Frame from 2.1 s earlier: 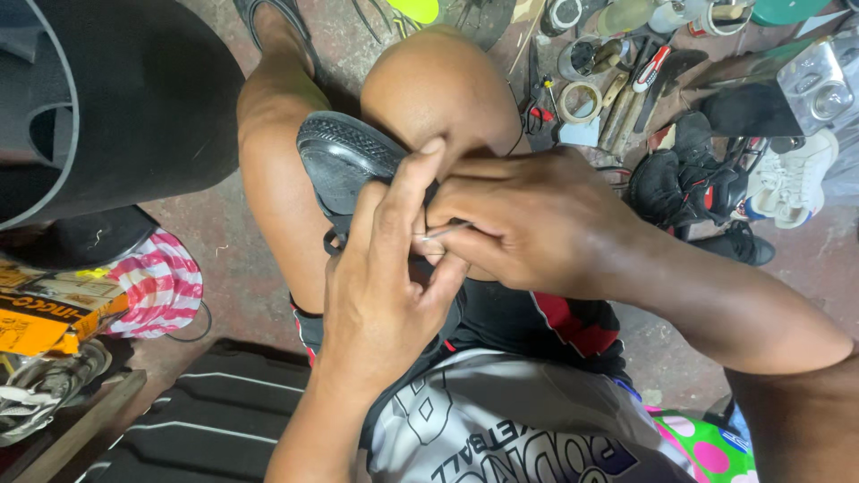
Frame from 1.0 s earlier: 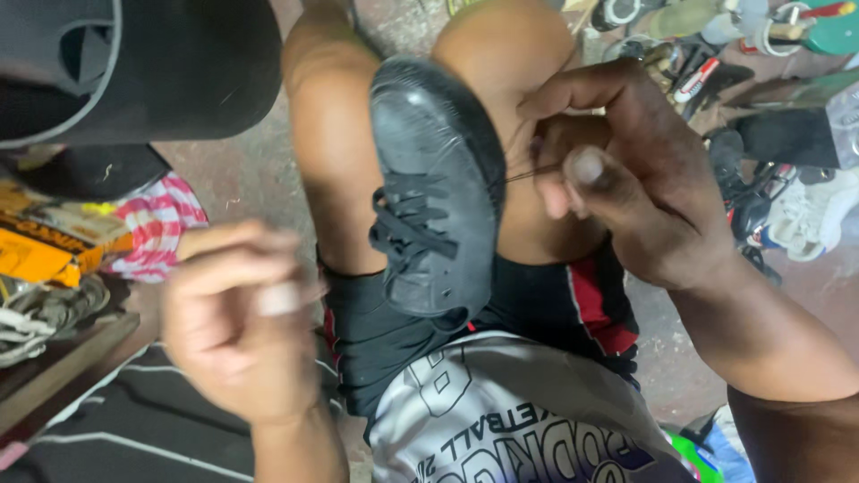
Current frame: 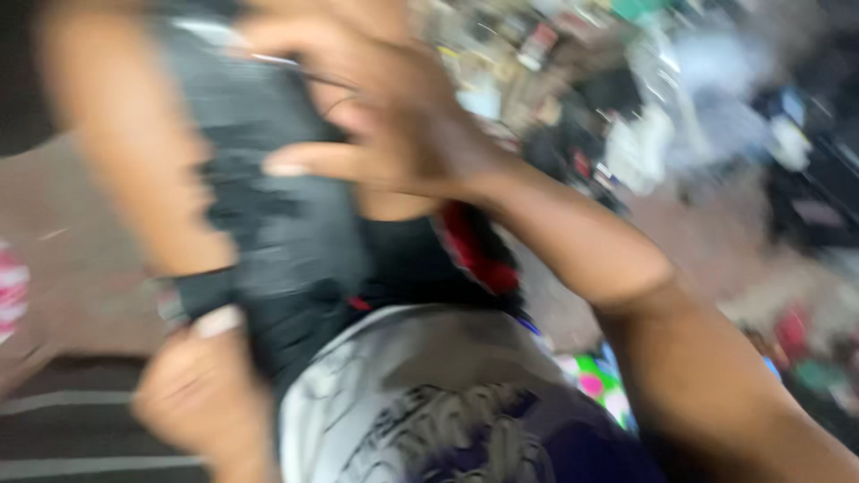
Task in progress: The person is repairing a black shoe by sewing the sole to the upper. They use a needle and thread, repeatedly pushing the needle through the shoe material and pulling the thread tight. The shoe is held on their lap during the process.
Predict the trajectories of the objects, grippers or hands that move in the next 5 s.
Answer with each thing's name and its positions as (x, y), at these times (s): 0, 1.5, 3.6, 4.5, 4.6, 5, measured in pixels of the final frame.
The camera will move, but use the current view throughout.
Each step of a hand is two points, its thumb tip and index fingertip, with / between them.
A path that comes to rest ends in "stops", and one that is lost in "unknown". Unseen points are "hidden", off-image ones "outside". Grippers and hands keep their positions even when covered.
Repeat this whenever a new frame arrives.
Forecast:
black lace-up sneaker: (268, 188) (332, 181) (338, 189) stops
wooden-handled sewing awl: (346, 97) (476, 155) hidden hidden hidden hidden
left hand: (226, 313)/(216, 366) (357, 260)/(353, 252) (537, 311)/(558, 253) (808, 439)/(769, 387) (805, 442)/(775, 398) (789, 451)/(792, 429)
right hand: (316, 164)/(279, 50) (451, 223)/(405, 65) unknown

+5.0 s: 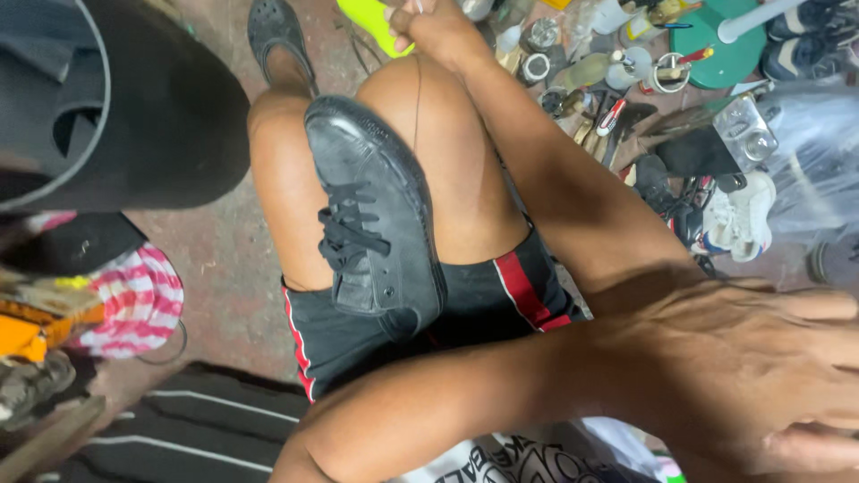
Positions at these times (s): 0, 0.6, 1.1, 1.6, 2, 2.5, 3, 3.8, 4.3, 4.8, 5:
black lace-up sneaker: (376, 215) (376, 215) (376, 215) (385, 202) (386, 211) (397, 220) (401, 225) (395, 212) (390, 212) (378, 218) (365, 223)
wooden-handled sewing awl: hidden hidden hidden hidden hidden (501, 67) (517, 163) (478, 207) (480, 202) (471, 199) (466, 203)
left hand: (805, 475)/(808, 453) (815, 457)/(805, 406) (753, 446)/(779, 357) (382, 333)/(391, 332) (381, 310)/(387, 285) (330, 291)/(359, 230) (370, 296)/(404, 241) (388, 302)/(417, 248) (428, 327)/(423, 272) (463, 324)/(456, 290) (468, 317)/(464, 284)
right hand: (389, 14)/(395, 22) (397, 17)/(401, 29) (382, 21)/(387, 38) (386, 9)/(384, 24) (401, 19)/(402, 30) (491, 16)/(478, 21) (521, 160)/(505, 144) (486, 216)/(450, 191) (484, 212)/(454, 188) (483, 223)/(452, 193) (480, 228)/(449, 201)

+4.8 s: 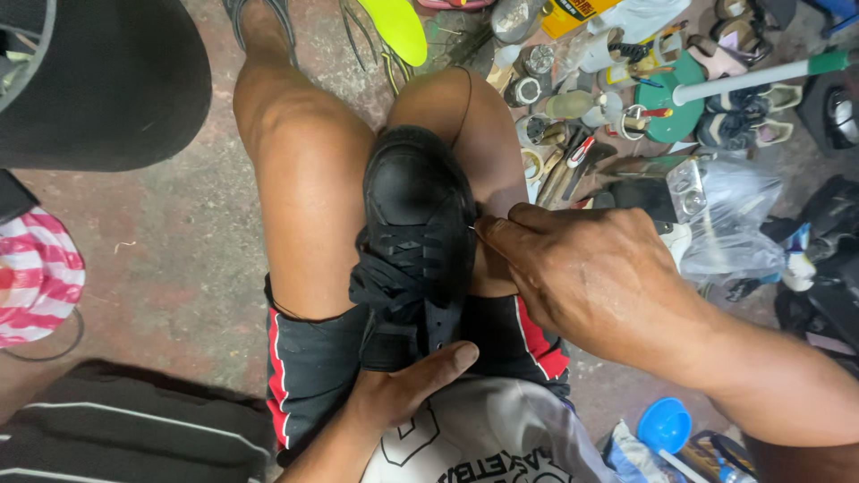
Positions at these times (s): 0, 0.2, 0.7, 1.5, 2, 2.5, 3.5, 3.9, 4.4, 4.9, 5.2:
black lace-up sneaker: (416, 248) (417, 250) (413, 251) (424, 246) (434, 239) (437, 229) (403, 237) (393, 249) (392, 257) (387, 261) (383, 257)
wooden-handled sewing awl: (510, 239) (501, 240) (507, 241) (518, 243) (562, 236) (562, 236) (562, 236) (542, 245) (523, 227) (513, 223) (505, 234)
left hand: (461, 359)/(452, 319) (472, 355)/(465, 315) (477, 346)/(467, 310) (392, 411)/(398, 374) (350, 364)/(341, 358) (403, 343)/(403, 316) (376, 311)/(394, 303) (401, 273)/(403, 239) (390, 275)/(397, 248) (382, 275)/(392, 251) (393, 307)/(396, 280)
right hand: (522, 268)/(491, 228) (516, 272)/(484, 236) (495, 261)/(472, 237) (509, 267)/(511, 217) (428, 339)/(419, 300) (421, 311)/(417, 281) (403, 338)/(408, 304) (518, 271)/(518, 218) (549, 234)/(541, 227) (540, 227)/(500, 218) (537, 249)/(522, 238)

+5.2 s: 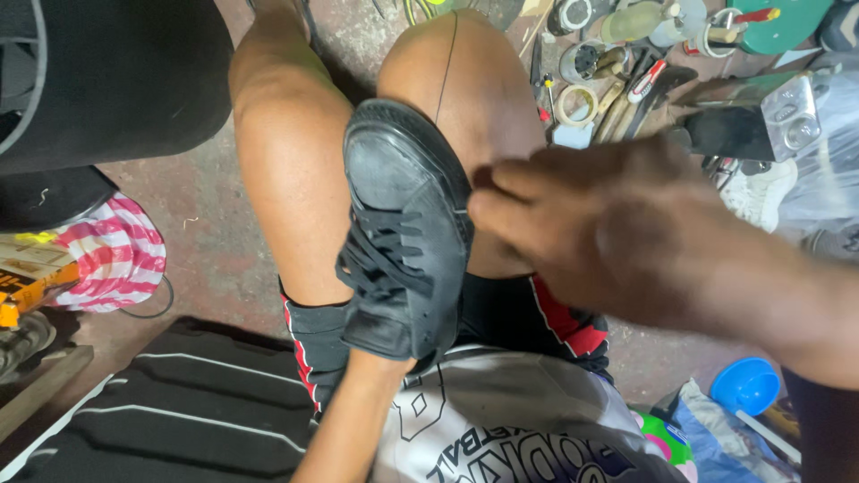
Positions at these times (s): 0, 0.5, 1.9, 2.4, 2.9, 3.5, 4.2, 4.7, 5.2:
black lace-up sneaker: (405, 231) (407, 231) (446, 242) (443, 238) (443, 238) (443, 238) (442, 243) stops
wooden-handled sewing awl: (499, 208) (509, 205) hidden hidden (508, 85) (506, 160) (504, 241) (653, 125) (531, 248)
black sewing thread: (447, 67) (447, 67) (474, 88) (465, 79) (466, 117) (515, 187) (490, 258) (526, 169) (529, 178)
left hand: (415, 282)/(418, 254) (399, 283)/(413, 261) (476, 239)/(469, 235) (435, 267)/(426, 238) (428, 262)/(425, 239) (418, 243)/(423, 211) (499, 258)/(505, 149) (515, 273)/(490, 152) (509, 269)/(479, 147)
right hand: (530, 225)/(509, 215) (487, 225)/(512, 183) (516, 202)/(521, 186) (616, 79)/(617, 61) (508, 84)/(509, 58) (546, 232)/(546, 174) (488, 250)/(487, 227) (699, 67)/(664, 72) (536, 238)/(522, 179)

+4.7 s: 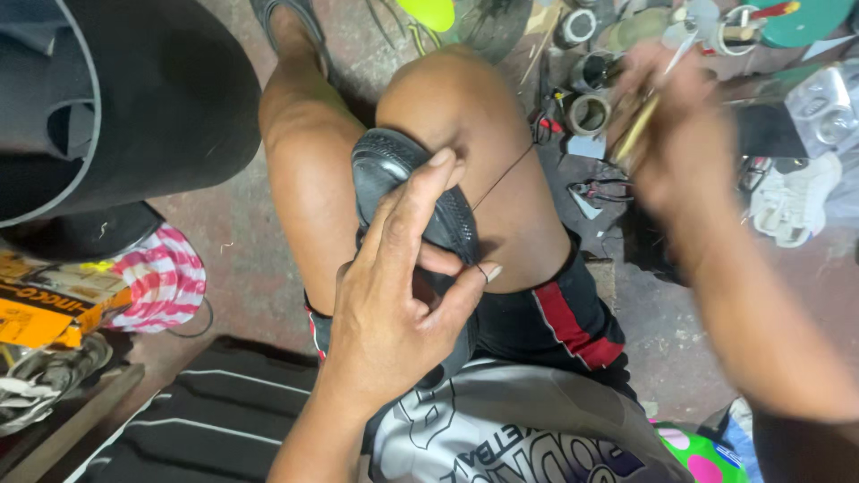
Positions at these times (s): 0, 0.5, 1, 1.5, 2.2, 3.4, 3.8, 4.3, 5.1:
black lace-up sneaker: (419, 241) (413, 246) (406, 248) (416, 251) (404, 257) (404, 248) (419, 238) (410, 247) (413, 261)
wooden-handled sewing awl: (642, 118) (509, 248) (492, 214) (503, 212) (477, 216) (491, 224) (523, 215) (548, 209) (573, 203)
black sewing thread: (507, 172) (498, 179) hidden hidden hidden hidden (481, 219) (499, 165) (499, 165)
left hand: (485, 271)/(441, 159) (476, 267)/(430, 155) (285, 360)/(271, 335) (361, 350)/(354, 370) (335, 399)/(340, 395) (418, 313)/(406, 290) (429, 326)/(434, 299) (444, 338)/(449, 311) (357, 349)/(387, 257)
right hand: (677, 57)/(644, 65) (512, 237)/(492, 181) (451, 260)/(449, 163) (443, 256)/(444, 165) (429, 262)/(428, 166) (452, 270)/(460, 187) (472, 234)/(478, 236) (395, 224)/(413, 227) (560, 169)/(537, 159)

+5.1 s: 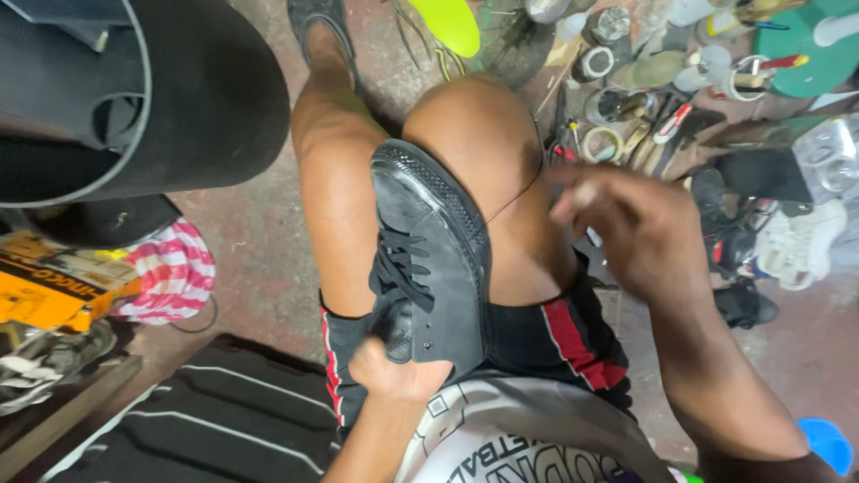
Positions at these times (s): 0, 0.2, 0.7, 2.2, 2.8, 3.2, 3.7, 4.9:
black lace-up sneaker: (429, 258) (430, 254) (429, 252) (429, 236) (430, 244) (432, 239) (411, 235) (403, 239)
wooden-handled sewing awl: (591, 215) (521, 242) (514, 247) hidden hidden (484, 223) (511, 239) (511, 239)
left hand: (368, 337)/(402, 252) (344, 313)/(404, 236) (358, 315)/(414, 237) (463, 339)/(467, 281) (468, 322)/(464, 281) (387, 381)/(406, 347) (380, 357)/(373, 351) (407, 363)/(402, 358)
right hand: (582, 181)/(560, 171) (521, 244)/(504, 221) (518, 251)/(488, 228) (495, 238)/(473, 215) (480, 240)/(469, 219) (472, 236)/(481, 216) (409, 350)/(392, 310) (392, 308)/(398, 287)

